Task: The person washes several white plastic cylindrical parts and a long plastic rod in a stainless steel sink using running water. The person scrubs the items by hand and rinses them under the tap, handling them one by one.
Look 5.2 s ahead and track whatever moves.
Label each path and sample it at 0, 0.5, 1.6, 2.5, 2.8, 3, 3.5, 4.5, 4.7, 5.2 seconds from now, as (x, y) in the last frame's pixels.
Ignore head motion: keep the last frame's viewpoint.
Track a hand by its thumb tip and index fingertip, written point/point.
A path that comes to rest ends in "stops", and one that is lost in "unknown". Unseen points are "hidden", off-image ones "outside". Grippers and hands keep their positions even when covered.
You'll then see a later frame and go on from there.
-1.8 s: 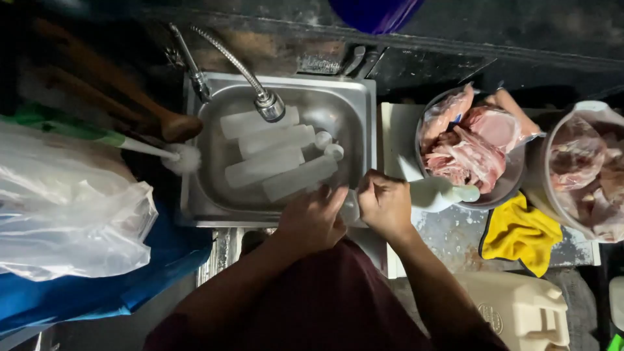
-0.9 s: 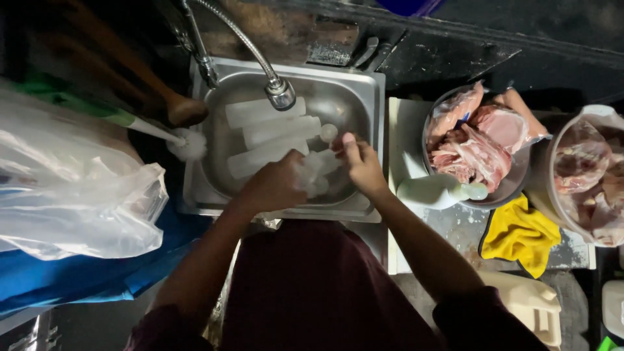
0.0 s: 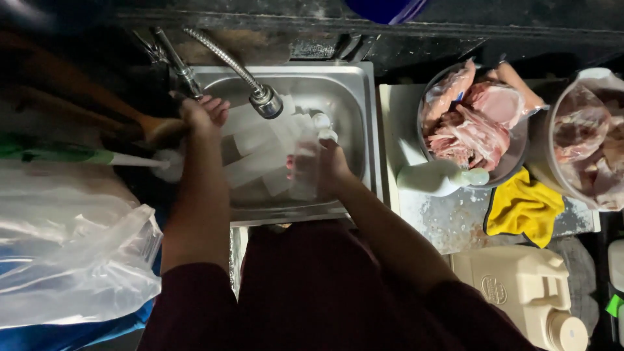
translucent narrow-neck plastic bottle: (305, 168) (285, 120) (294, 148) (315, 155) (291, 133) (292, 133) (330, 139) (339, 115) (324, 114) (324, 114)
white plastic squeeze bottle: (255, 167) (255, 167) (255, 167) (255, 167) (255, 167) (255, 167) (272, 162) (242, 160) stops
white plastic squeeze bottle: (281, 182) (281, 182) (281, 182) (281, 182) (281, 182) (281, 182) (281, 182) (281, 182) (281, 182) (332, 145)
flexible chrome faucet sprayer: (266, 101) (264, 102) (236, 87) (274, 101) (269, 104) stops
left hand: (195, 98)/(211, 97) (265, 87)/(251, 69) (243, 88)/(240, 88) (267, 80)/(268, 87) (267, 85)/(268, 88) (265, 88)/(262, 83) (286, 174)/(275, 150) (259, 180)/(246, 174) (300, 182)/(295, 165) (328, 169)/(314, 150)
right hand: (318, 136)/(296, 142) (281, 114)/(284, 113) (302, 127)/(286, 133) (306, 148)/(312, 139) (291, 146)/(293, 128) (289, 143)/(294, 125) (328, 123)/(337, 117) (329, 118)/(342, 102) (337, 118)/(371, 99) (315, 155)/(339, 139)

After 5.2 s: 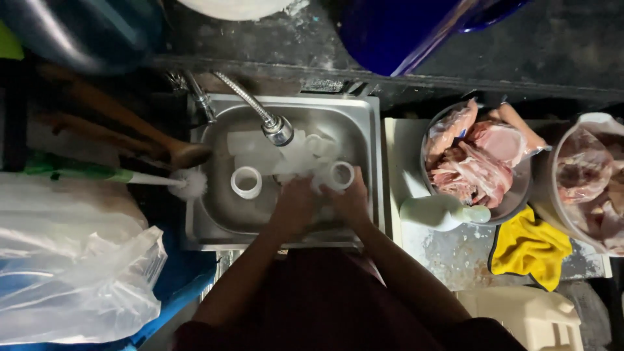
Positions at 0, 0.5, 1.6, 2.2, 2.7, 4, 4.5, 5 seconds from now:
white plastic squeeze bottle: (255, 142) hidden (279, 114) (248, 138) (255, 140) stops
white plastic squeeze bottle: (275, 161) (275, 161) (290, 153) (293, 141) stops
white plastic squeeze bottle: (337, 176) (325, 182) (325, 182) (325, 182) (325, 182) (383, 204) (383, 210) (302, 214)
left hand: (332, 198)/(319, 179) (262, 159)/(260, 153) (276, 136)/(265, 115) (244, 149)/(227, 124) (249, 175)/(248, 151) (397, 226)/(408, 187) (392, 231)/(406, 195) (318, 228)/(300, 194)
right hand: (320, 184)/(344, 169) (329, 199)/(351, 186) (262, 154)/(302, 158) (271, 149)/(297, 131) (277, 168)/(292, 168) (472, 213)/(488, 184) (473, 206)/(476, 188) (499, 198)/(487, 186)

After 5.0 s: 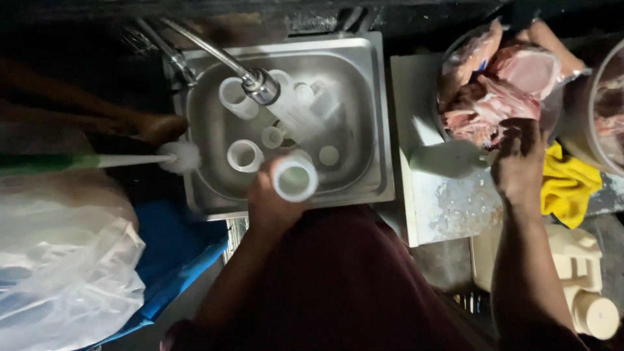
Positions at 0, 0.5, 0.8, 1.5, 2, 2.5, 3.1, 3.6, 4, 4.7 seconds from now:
white plastic squeeze bottle: (280, 90) (280, 90) (280, 90) (280, 90) (280, 90) (280, 90) (280, 90) (280, 90) (282, 85) (369, 168)
white plastic squeeze bottle: (246, 156) (246, 156) (246, 156) (376, 168) (380, 165) (378, 169) (241, 134) stops
white plastic squeeze bottle: (294, 176) (335, 122) stops
left hand: (316, 189)/(293, 154) (347, 138)/(322, 114) (294, 182)/(277, 183) (408, 184)/(412, 149) (408, 184)/(414, 142) (408, 184)/(409, 143) (243, 152)/(209, 143) (279, 160)/(267, 159) (296, 87)/(275, 96) (384, 181)/(385, 147)
right hand: (520, 137)/(506, 124) (519, 140)/(503, 129) (519, 138)/(504, 127) (497, 144)/(491, 128) (496, 152)/(503, 124) (496, 148)/(505, 123) (511, 140)/(496, 132) (514, 141)/(518, 123) (515, 139)/(499, 131) (499, 139)/(491, 127)

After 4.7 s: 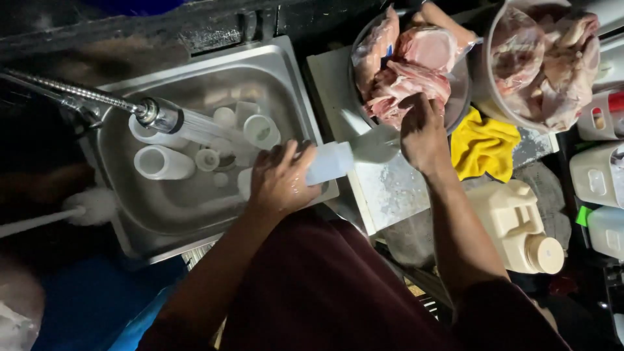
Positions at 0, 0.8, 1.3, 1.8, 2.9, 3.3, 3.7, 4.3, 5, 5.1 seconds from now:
white plastic squeeze bottle: (156, 132) (156, 132) (156, 132) (156, 132) (130, 127) (101, 243) (304, 175) (318, 171) (307, 175) (297, 180)
white plastic squeeze bottle: (297, 171) (307, 167) (237, 190) (203, 124) (194, 114) stops
left hand: (320, 179)/(312, 146) (326, 182)/(323, 143) (243, 189)/(217, 173) (220, 123)/(187, 124) (162, 130)/(127, 121) (169, 183)/(110, 185) (335, 177)/(321, 146) (349, 178)/(340, 138) (336, 185)/(321, 147) (325, 186)/(303, 159)
right hand: (410, 116)/(401, 106) (413, 123)/(408, 105) (429, 115)/(423, 108) (425, 119)/(411, 114) (420, 118)/(424, 102) (420, 115)/(405, 108) (417, 115)/(407, 109) (404, 129)/(407, 113) (438, 131)/(449, 106) (425, 150)/(435, 146)

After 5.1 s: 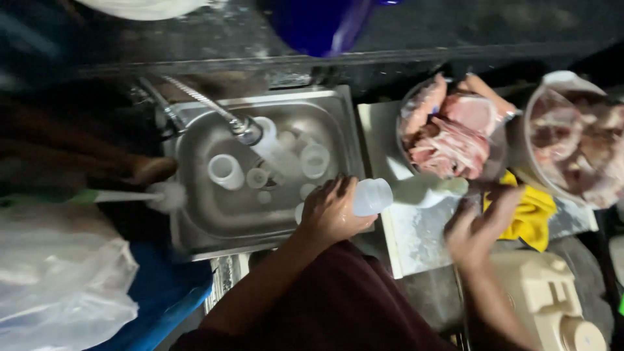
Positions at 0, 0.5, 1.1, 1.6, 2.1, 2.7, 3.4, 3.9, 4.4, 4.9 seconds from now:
white plastic squeeze bottle: (346, 204) (308, 198) (282, 179) (286, 187) (301, 198) (303, 199) (306, 199) (307, 202) (287, 193) (284, 192)
flexible chrome faucet sprayer: (248, 131) (248, 131) (245, 139) (243, 114) (246, 110) (257, 113) (215, 133) (219, 137) (235, 142) (240, 139)
left hand: (371, 213)/(356, 185) (276, 183)/(245, 157) (264, 146)/(251, 142) (261, 120)/(247, 116) (259, 111)/(244, 106) (276, 118)/(262, 115) (226, 138)/(211, 133) (227, 140)/(212, 136) (252, 150)/(235, 133) (179, 131)/(189, 133)
right hand: (471, 193)/(480, 191) (289, 216)/(308, 191) (281, 205)/(301, 179) (283, 204)/(302, 182) (293, 213)/(309, 185) (293, 215)/(310, 178) (295, 214)/(309, 186) (296, 219)/(311, 191) (279, 211)/(294, 185) (274, 208)/(287, 185)

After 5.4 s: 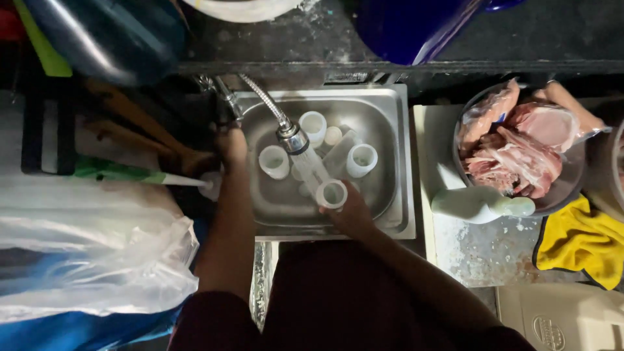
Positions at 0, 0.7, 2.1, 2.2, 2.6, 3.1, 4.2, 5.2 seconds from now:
white plastic squeeze bottle: (331, 195) (335, 206) (328, 205) (328, 204) (301, 220) (320, 193) (311, 175) (307, 193)
green and white bottle brush: (163, 178) (163, 178) (264, 255) (277, 254) (265, 241) (283, 241) (294, 222) (285, 220)
left hand: (230, 123)/(228, 122) (268, 135)/(260, 132) (280, 267)/(271, 277) (284, 265)/(280, 279) (265, 257)/(272, 243) (283, 258)/(279, 256) (301, 233)/(294, 229) (293, 232)/(287, 231)
right hand: (320, 208)/(334, 186) (328, 220)/(336, 191) (324, 226)/(330, 196) (322, 220)/(331, 193) (311, 229)/(313, 201) (307, 185)/(308, 191) (307, 180)/(309, 188) (306, 193)/(329, 190)

